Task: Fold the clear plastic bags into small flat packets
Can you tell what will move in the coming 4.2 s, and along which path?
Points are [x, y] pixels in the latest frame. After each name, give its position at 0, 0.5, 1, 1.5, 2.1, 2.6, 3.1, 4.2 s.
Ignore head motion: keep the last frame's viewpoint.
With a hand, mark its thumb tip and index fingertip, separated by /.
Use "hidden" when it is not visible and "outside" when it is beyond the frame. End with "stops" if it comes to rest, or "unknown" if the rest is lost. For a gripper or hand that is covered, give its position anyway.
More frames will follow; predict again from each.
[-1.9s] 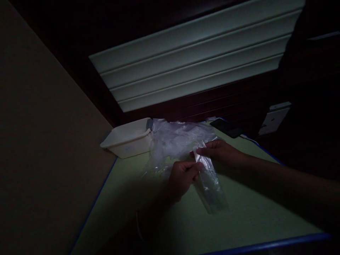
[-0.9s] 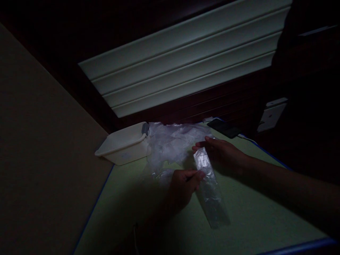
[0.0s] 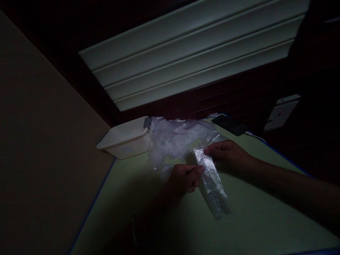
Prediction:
clear plastic bag: [211, 183] [214, 193] [211, 192] [208, 187] [206, 178] [203, 169] [204, 168] [210, 175]
left hand: [204, 165]/[203, 178] [197, 160]/[197, 169] [197, 160]/[197, 167] [193, 155]/[192, 164] [201, 166]/[200, 170] [197, 163]/[197, 167] [201, 165]/[198, 168] [194, 161]/[195, 160]
right hand: [204, 151]/[205, 158] [201, 160]/[204, 167] [201, 162]/[204, 170] [201, 169]/[208, 178] [204, 162]/[209, 168] [202, 165]/[208, 173] [203, 164]/[208, 172] [205, 160]/[202, 159]

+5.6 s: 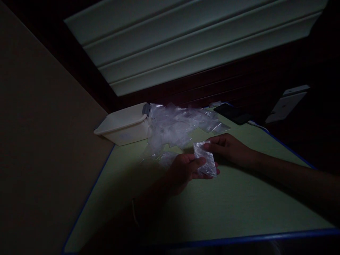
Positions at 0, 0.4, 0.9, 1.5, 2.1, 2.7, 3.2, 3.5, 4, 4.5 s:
clear plastic bag: [205, 159] [205, 159] [206, 158] [206, 157] [209, 159] [212, 165] [206, 158] [206, 157] [202, 153] [204, 155]
left hand: [208, 158]/[212, 160] [208, 157]/[212, 163] [213, 165]/[215, 166] [211, 161]/[213, 166] [216, 165]/[217, 172] [220, 170]/[221, 180] [213, 161]/[215, 168] [214, 161]/[215, 166] [213, 161]/[211, 163] [215, 163]/[213, 166]
right hand: [202, 148]/[204, 156] [202, 145]/[204, 152] [203, 143]/[208, 154] [203, 140]/[208, 154] [202, 152]/[204, 158] [202, 143]/[201, 151] [204, 140]/[208, 152] [204, 139]/[210, 152] [201, 151]/[205, 161] [204, 140]/[206, 151]

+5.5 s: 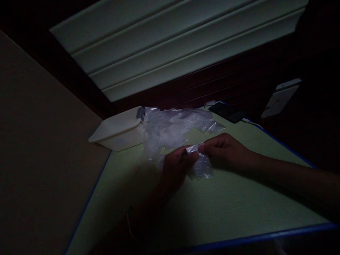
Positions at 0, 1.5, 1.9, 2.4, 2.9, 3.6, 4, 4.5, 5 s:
clear plastic bag: [201, 161] [199, 167] [200, 163] [200, 159] [201, 161] [193, 151] [200, 167] [186, 137] [195, 142]
left hand: [199, 152]/[198, 150] [188, 144]/[189, 146] [191, 148]/[191, 151] [194, 150]/[193, 161] [195, 152]/[194, 160] [186, 144]/[185, 155] [193, 160]/[191, 157] [175, 138]/[177, 144] [185, 145]/[188, 156]
right hand: [198, 150]/[202, 159] [194, 158]/[202, 170] [195, 154]/[202, 165] [197, 150]/[200, 160] [198, 146]/[199, 153] [196, 152]/[201, 161] [204, 167]/[212, 174] [200, 142]/[190, 148] [198, 142]/[193, 148]

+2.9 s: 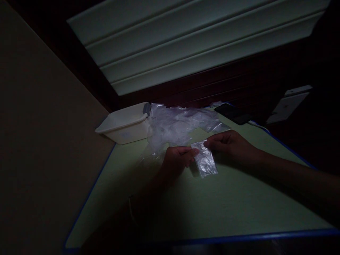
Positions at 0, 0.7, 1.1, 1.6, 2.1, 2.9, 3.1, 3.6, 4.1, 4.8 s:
clear plastic bag: [204, 159] [197, 148] [203, 165] [191, 135] [200, 139] [201, 161] [199, 158] [202, 159] [204, 159] [207, 159]
left hand: [199, 149]/[197, 157] [190, 142]/[189, 153] [197, 157]/[194, 155] [180, 134]/[181, 141] [190, 142]/[192, 154] [195, 147]/[195, 150] [193, 145]/[194, 148] [193, 146]/[194, 147] [193, 145]/[195, 148] [193, 146]/[194, 143]
right hand: [203, 144]/[203, 151] [200, 150]/[204, 159] [207, 164]/[214, 172] [205, 140]/[194, 145] [203, 139]/[198, 145] [201, 158]/[211, 168] [202, 146]/[207, 157] [203, 146]/[200, 151] [204, 145]/[198, 146] [207, 145]/[203, 144]

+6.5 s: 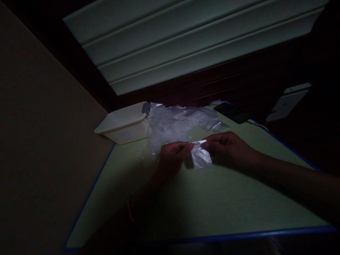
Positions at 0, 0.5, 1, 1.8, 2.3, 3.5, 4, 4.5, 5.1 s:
clear plastic bag: [200, 154] [202, 154] [201, 154] [203, 154] [201, 151] [200, 150] [203, 152] [198, 151] [199, 143]
left hand: [193, 144]/[193, 146] [195, 145]/[195, 143] [194, 146]/[194, 144] [189, 143]/[194, 141] [195, 145]/[194, 147] [195, 145]/[194, 146] [195, 146]/[195, 147] [194, 145]/[194, 146] [189, 140]/[192, 138]
right hand: [202, 144]/[200, 149] [203, 143]/[202, 149] [203, 145]/[197, 143] [211, 144]/[202, 144] [205, 141]/[199, 138] [201, 146]/[202, 152] [202, 143]/[205, 152] [199, 155]/[200, 158] [205, 143]/[209, 149]

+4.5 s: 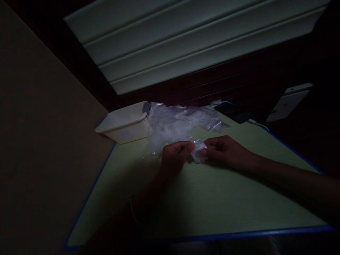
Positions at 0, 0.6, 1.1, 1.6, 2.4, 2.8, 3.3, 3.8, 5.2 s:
clear plastic bag: [199, 151] [200, 143] [200, 163] [196, 154] [202, 160] [204, 159] [204, 157] [207, 157] [204, 157]
left hand: [195, 144]/[194, 146] [190, 140]/[192, 138] [203, 155]/[201, 157] [195, 144]/[196, 144] [197, 146]/[197, 146] [198, 145]/[196, 142] [195, 146]/[194, 145] stops
right hand: [200, 155]/[201, 157] [206, 143]/[209, 148] [208, 161]/[210, 163] [203, 146]/[207, 153] [204, 145]/[205, 151] [202, 146]/[202, 150] [204, 144]/[200, 147] [206, 143]/[204, 144] [203, 145]/[201, 148]

